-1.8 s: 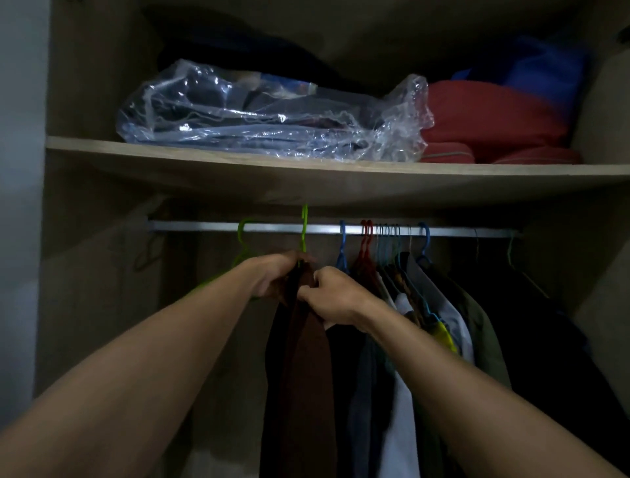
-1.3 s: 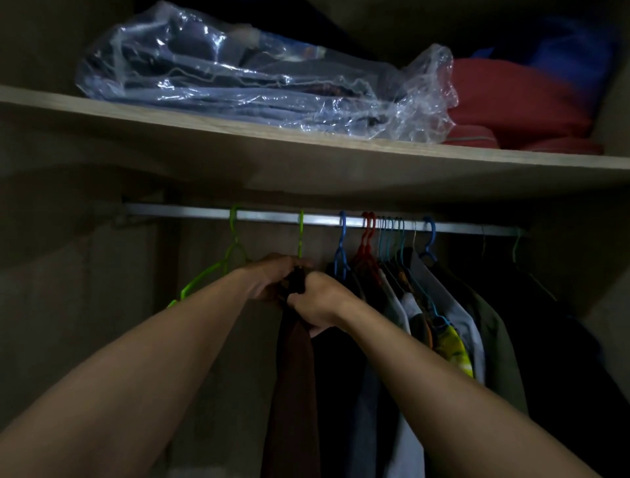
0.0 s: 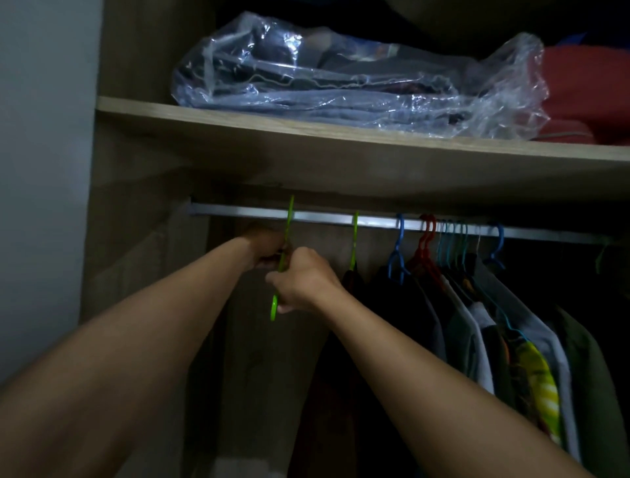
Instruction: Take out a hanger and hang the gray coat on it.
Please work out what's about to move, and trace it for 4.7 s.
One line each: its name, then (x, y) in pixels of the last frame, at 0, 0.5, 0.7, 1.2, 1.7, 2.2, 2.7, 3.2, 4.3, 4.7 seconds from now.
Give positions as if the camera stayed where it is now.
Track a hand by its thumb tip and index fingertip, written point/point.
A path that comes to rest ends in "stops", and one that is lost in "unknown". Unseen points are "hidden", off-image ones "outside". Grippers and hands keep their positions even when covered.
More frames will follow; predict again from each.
green plastic hanger: (282, 258) (324, 275) (412, 316) hidden hidden hidden hidden hidden hidden hidden
left hand: (283, 252)/(285, 251) (303, 254)/(305, 258) (305, 246)/(317, 255) (422, 420)/(410, 423) unknown
right hand: (273, 273)/(280, 281) (299, 282)/(320, 307) (382, 296)/(402, 327) outside unknown

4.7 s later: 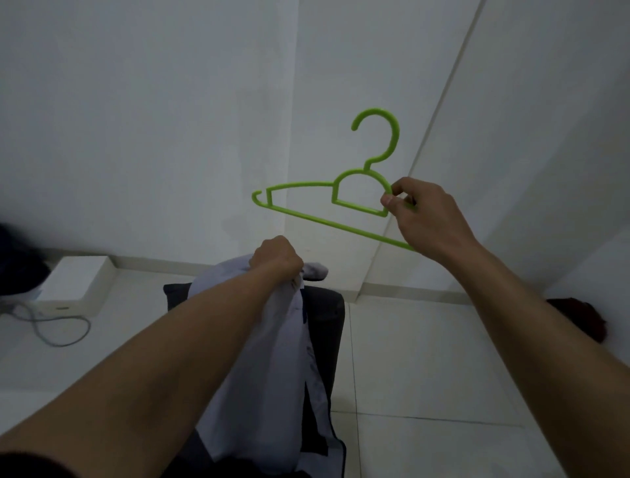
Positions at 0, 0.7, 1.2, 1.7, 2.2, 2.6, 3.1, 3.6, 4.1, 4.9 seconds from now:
green plastic hanger: (359, 199) (391, 165) (398, 183) (443, 146) (525, 168) hidden hidden hidden hidden hidden
gray jacket with dark stripe: (268, 370) (255, 382) (246, 399) (222, 408) outside hidden hidden hidden hidden hidden
left hand: (296, 268)/(284, 265) (306, 281)/(277, 274) (280, 250)/(269, 253) (188, 165)/(195, 187) (149, 206)/(118, 207) (12, 19)/(46, 57) unknown
right hand: (384, 192)/(384, 201) (426, 158)/(423, 172) (435, 174)/(431, 192) (510, 134)/(495, 167) outside/(626, 200) unknown

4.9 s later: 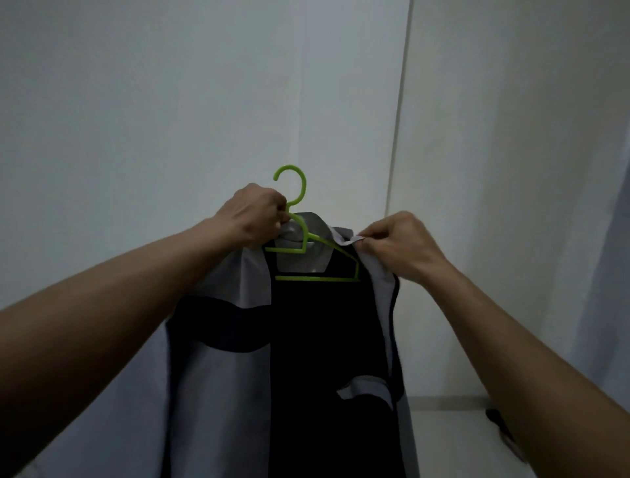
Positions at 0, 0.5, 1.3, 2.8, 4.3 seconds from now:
green plastic hanger: (290, 241) (300, 234) (308, 232) (361, 217) (366, 238)
gray jacket with dark stripe: (276, 355) (301, 351) (305, 339) (351, 337) (333, 385)
left hand: (288, 214)/(281, 218) (296, 200)/(293, 207) (286, 253)/(308, 225) (228, 278)/(250, 249) (330, 233)/(319, 236)
right hand: (358, 242)/(353, 244) (384, 262)/(388, 271) (375, 235)/(391, 254) (418, 223)/(435, 244) (441, 255)/(468, 276)

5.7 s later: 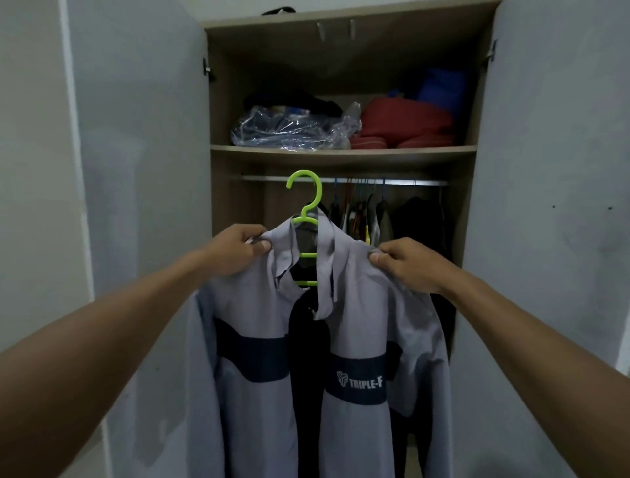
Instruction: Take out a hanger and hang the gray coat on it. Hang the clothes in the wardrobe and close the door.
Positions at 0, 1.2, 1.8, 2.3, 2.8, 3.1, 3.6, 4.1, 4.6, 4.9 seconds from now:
green plastic hanger: (306, 244) (280, 199) (276, 184) (290, 180) (291, 186) (288, 186) stops
gray jacket with dark stripe: (315, 360) (303, 287) (276, 279) (285, 263) (292, 278) (286, 281) (274, 306) stops
white wardrobe door with blue sticker: (148, 237) (148, 237) (148, 237) (148, 237) (148, 237) (148, 237) (148, 237) (148, 237) (148, 237) (147, 261)
left hand: (268, 244)/(267, 251) (269, 199)/(270, 214) (281, 200)/(281, 207) (292, 194)/(291, 200) (295, 201)/(291, 207) (288, 197)/(287, 201) (260, 207)/(256, 194) (218, 222)/(217, 209) (109, 248)/(91, 232) (96, 248)/(93, 249)
right hand: (369, 255)/(386, 273) (296, 216)/(305, 222) (265, 207)/(267, 212) (281, 203)/(280, 207) (282, 213)/(286, 215) (284, 212)/(288, 213) (284, 207)/(289, 200) (260, 222)/(264, 206) (147, 221)/(150, 194) (106, 211)/(95, 177)

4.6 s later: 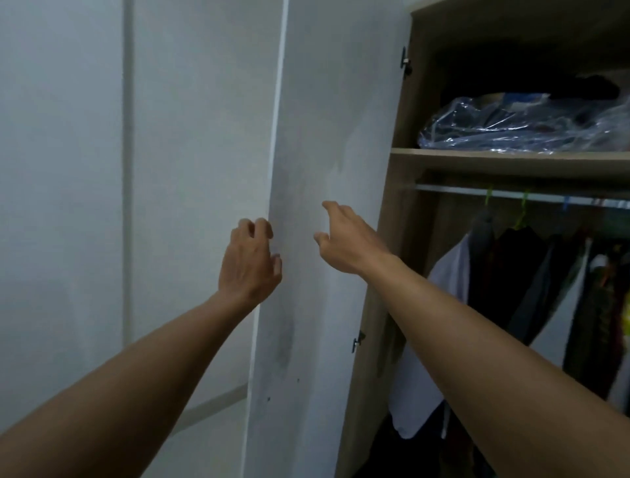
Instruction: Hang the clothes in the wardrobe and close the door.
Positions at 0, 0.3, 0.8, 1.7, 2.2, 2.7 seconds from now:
white wardrobe door with blue sticker: (320, 276) (309, 274) (355, 278) (452, 242) (455, 243) (456, 253)
left hand: (278, 254)/(267, 236) (269, 251)/(267, 250) (363, 285)/(352, 267) (496, 257)/(502, 214) (498, 255)/(505, 214) outside
right hand: (318, 232)/(326, 201) (283, 216)/(280, 179) (354, 214)/(362, 196) (559, 230)/(541, 196) (560, 242)/(545, 203) outside

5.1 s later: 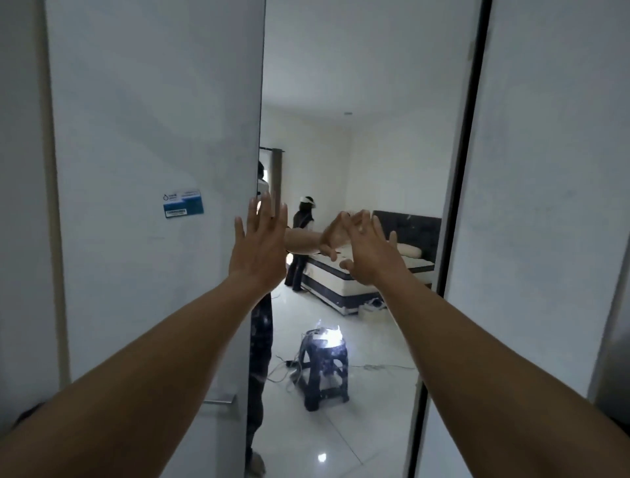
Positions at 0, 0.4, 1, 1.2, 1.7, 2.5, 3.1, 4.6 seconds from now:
mirrored wardrobe door: (354, 241) (353, 249) (345, 272) (338, 298) (360, 336) (360, 336) (360, 336) hidden
plain white wardrobe door: (537, 237) (537, 237) (537, 237) (537, 237) (537, 237) (558, 381) outside outside
left hand: (282, 248)/(279, 202) (293, 244)/(280, 208) (318, 256)/(315, 227) (355, 268)/(354, 239) (445, 318)/(437, 304) (478, 354)/(469, 352) outside outside
right hand: (341, 259)/(346, 208) (340, 260)/(340, 215) (373, 276)/(369, 241) (402, 294)/(401, 264) (475, 384)/(466, 364) outside/(491, 433) outside outside

